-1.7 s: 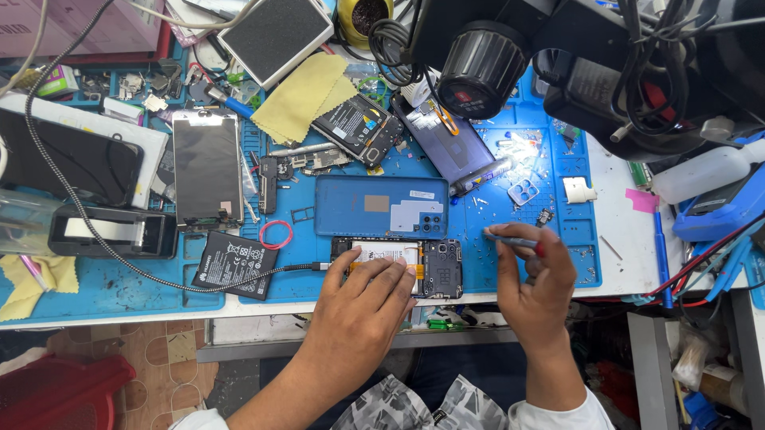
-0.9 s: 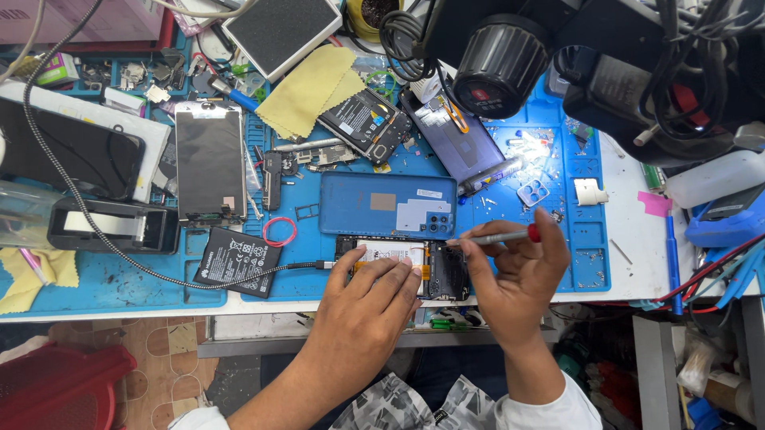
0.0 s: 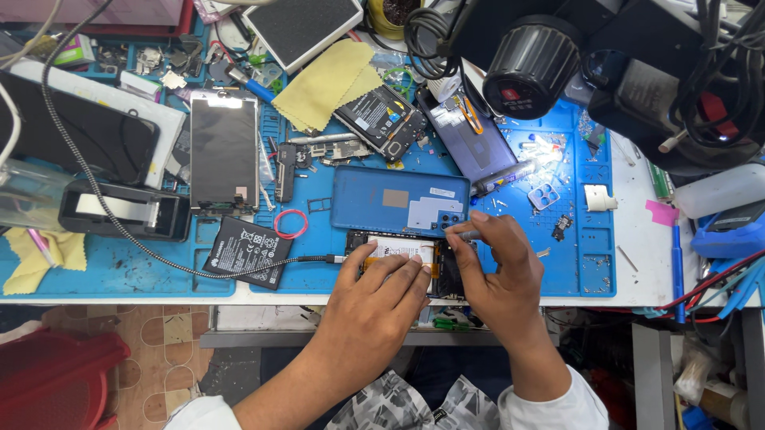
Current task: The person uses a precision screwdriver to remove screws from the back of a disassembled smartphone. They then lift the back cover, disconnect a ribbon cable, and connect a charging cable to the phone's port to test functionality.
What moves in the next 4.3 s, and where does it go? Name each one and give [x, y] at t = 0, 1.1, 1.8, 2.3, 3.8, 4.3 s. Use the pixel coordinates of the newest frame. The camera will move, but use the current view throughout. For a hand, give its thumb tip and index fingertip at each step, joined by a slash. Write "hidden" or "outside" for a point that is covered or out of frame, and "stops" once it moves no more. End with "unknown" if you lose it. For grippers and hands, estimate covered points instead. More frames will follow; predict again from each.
precision screwdriver with red cap: [463, 228] [470, 214] [481, 224] [487, 229] [546, 263] [599, 255]
left hand: [422, 303]/[425, 273] [426, 301]/[428, 271] [425, 299]/[428, 271] [425, 302]/[429, 273] [430, 306]/[429, 273] [451, 332]/[444, 276]
right hand: [454, 239]/[480, 213] [465, 218]/[479, 187] [470, 235]/[488, 198] [461, 240]/[514, 204] [532, 262]/[549, 250] [564, 251]/[660, 244]

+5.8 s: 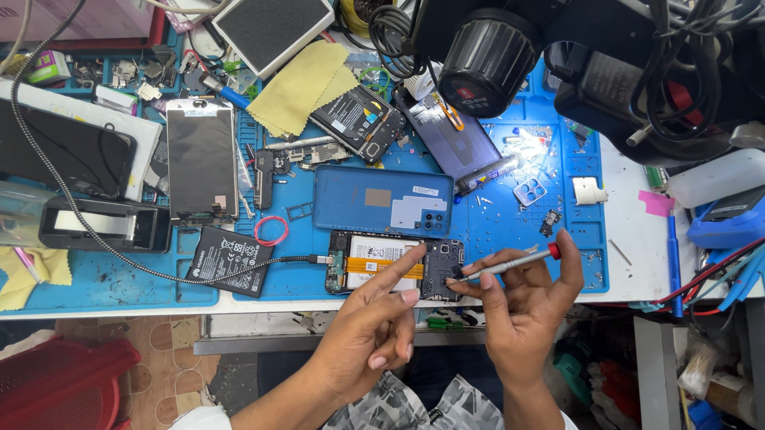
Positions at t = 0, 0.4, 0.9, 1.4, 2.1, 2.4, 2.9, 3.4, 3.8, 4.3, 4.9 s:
precision screwdriver with red cap: [514, 263] [511, 262] [452, 244] [458, 243] [455, 244] [454, 237] [467, 241] [464, 241] [462, 243] [499, 240] [611, 259]
left hand: [410, 292]/[423, 254] [410, 291]/[427, 254] [443, 338]/[441, 272] [447, 330]/[463, 264] [475, 332]/[490, 264] [472, 334]/[489, 260] [465, 334]/[484, 260] [460, 355]/[483, 272] [458, 355]/[483, 274] [451, 349]/[477, 268] [446, 331]/[451, 262]
right hand: [486, 276]/[561, 233] [487, 273]/[561, 229] [456, 251]/[456, 237] [482, 241]/[467, 230] [488, 237]/[463, 234] [486, 238]/[465, 227] [498, 240]/[472, 229] [496, 245]/[471, 229] [489, 251]/[470, 237] [513, 251]/[503, 236] [584, 264]/[587, 260]

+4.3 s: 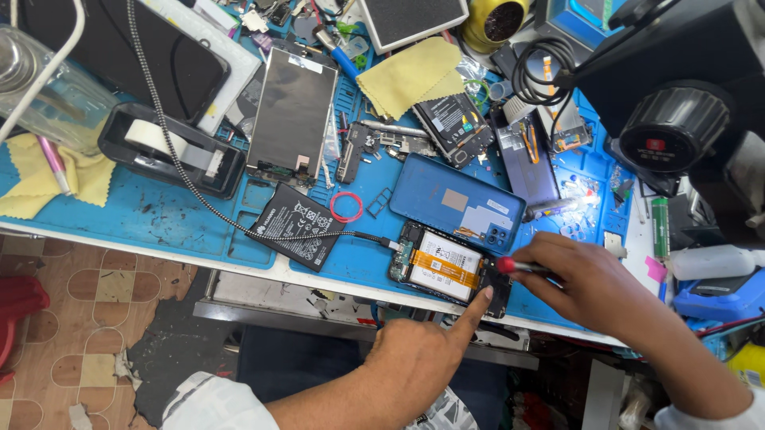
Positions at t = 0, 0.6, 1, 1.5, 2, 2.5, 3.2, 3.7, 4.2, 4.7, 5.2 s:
precision screwdriver with red cap: [525, 268] [594, 306] [566, 292] [598, 264] [628, 259] [645, 284] stops
opened smartphone with exposed battery: [451, 268] [451, 268] [451, 268] [451, 268] [451, 268] [445, 259] [442, 248] [439, 244] [421, 240] [402, 224] [402, 227]
black plastic motherboard cover: [494, 288] [494, 288] [494, 288] [494, 288] [494, 288] [494, 288] [494, 288] [494, 288] [478, 284] [454, 261] [456, 271]
braided black-and-white charging cable: [195, 193] [195, 193] [195, 193] [195, 193] [195, 193] [195, 193] [195, 193] [186, 196] [167, 173] [167, 174] [156, 158]
left hand: [437, 358]/[480, 287] [434, 339]/[458, 276] [432, 326]/[453, 267] [440, 325]/[448, 292] [428, 305]/[432, 280] [425, 287]/[439, 253] [430, 275]/[442, 251] [372, 225]/[385, 205] [352, 220]/[364, 211] [350, 214]/[355, 203] [341, 209]/[350, 197]
right hand: [521, 279]/[513, 264] [561, 304]/[563, 301] [540, 288]/[546, 278] [590, 271]/[600, 266] [608, 252]/[626, 244] [459, 282]/[471, 268] [463, 278]/[470, 265] [505, 303]/[488, 272] [485, 289]/[462, 269] [444, 250]/[440, 246] [438, 242]/[436, 254]

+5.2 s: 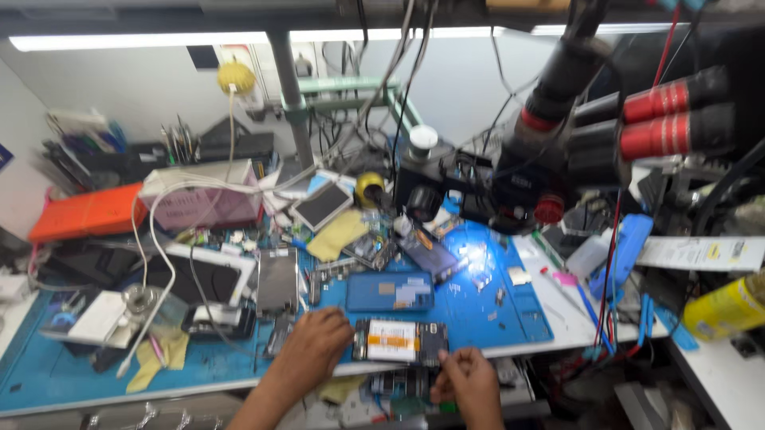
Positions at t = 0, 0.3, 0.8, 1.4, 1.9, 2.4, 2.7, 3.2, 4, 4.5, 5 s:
opened smartphone with exposed battery: [400, 342] [401, 356] [402, 364] [398, 368] [419, 377] outside outside outside outside outside outside
black plastic motherboard cover: [432, 344] [435, 361] [438, 367] [435, 369] [462, 369] outside outside outside outside outside outside
braided black-and-white charging cable: [215, 328] [220, 332] [216, 327] [212, 321] [232, 321] [235, 344] stops
left hand: [348, 345]/[351, 333] [346, 351]/[352, 340] [349, 352]/[349, 351] [338, 358]/[348, 352] [348, 348]/[348, 326] outside outside outside outside outside outside
right hand: [438, 345]/[445, 357] [445, 373]/[442, 388] [436, 378]/[421, 391] [428, 381]/[412, 392] [457, 388]/[447, 401] outside outside outside outside outside outside

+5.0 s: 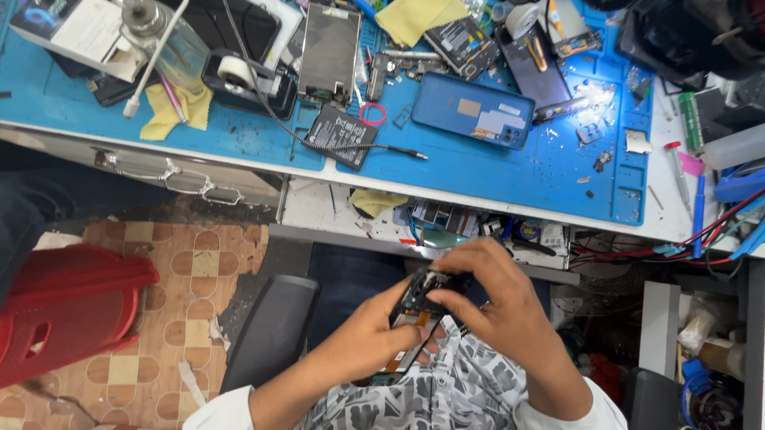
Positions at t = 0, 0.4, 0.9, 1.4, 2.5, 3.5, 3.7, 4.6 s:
opened smartphone with exposed battery: [409, 327] [414, 331] [410, 306] [409, 296] [412, 321] [417, 324] [415, 325] [417, 314]
black plastic motherboard cover: [439, 290] [444, 284] [478, 196] [460, 23] stops
left hand: [422, 330]/[448, 281] [427, 325]/[440, 290] [425, 293]/[437, 278] [423, 283]/[431, 266] [423, 321]/[431, 287] [423, 327]/[437, 276] [421, 329]/[433, 279] [422, 325]/[432, 288]
right hand: [432, 300]/[444, 265] [442, 303]/[453, 262] [509, 194]/[511, 180] [494, 23]/outside [426, 326]/[429, 301] [446, 307]/[451, 291] [437, 309]/[442, 293] [437, 303]/[443, 297]

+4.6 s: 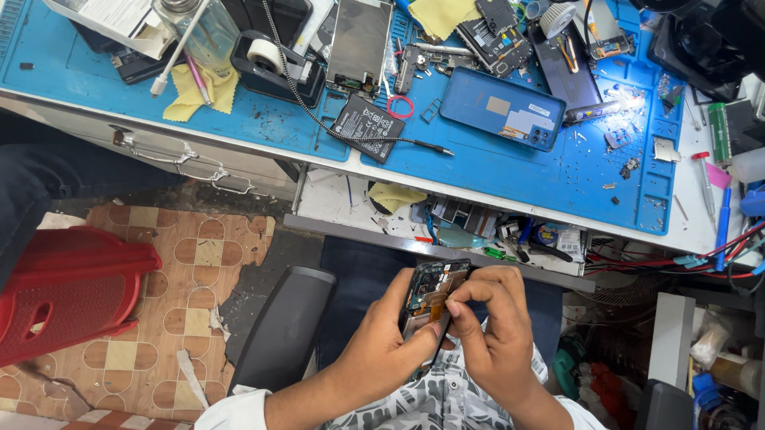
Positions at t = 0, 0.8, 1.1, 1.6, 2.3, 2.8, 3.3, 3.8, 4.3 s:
opened smartphone with exposed battery: [430, 313] [433, 304] [419, 299] [428, 299] [427, 313] [422, 306] [427, 297] [425, 338] [412, 345]
left hand: [435, 325]/[445, 288] [440, 323]/[445, 288] [428, 304]/[432, 290] [435, 314]/[436, 284] [434, 319]/[436, 284] [430, 310]/[430, 278] [431, 316]/[431, 278] [433, 327]/[453, 297] [423, 338]/[446, 312]
right hand: [451, 303]/[457, 297] [448, 303]/[456, 298] [445, 315]/[456, 309] [440, 303]/[450, 290] [439, 313]/[455, 309] [439, 312]/[454, 289] [432, 324]/[441, 315] [533, 271]/[543, 269] [536, 228]/[537, 234]

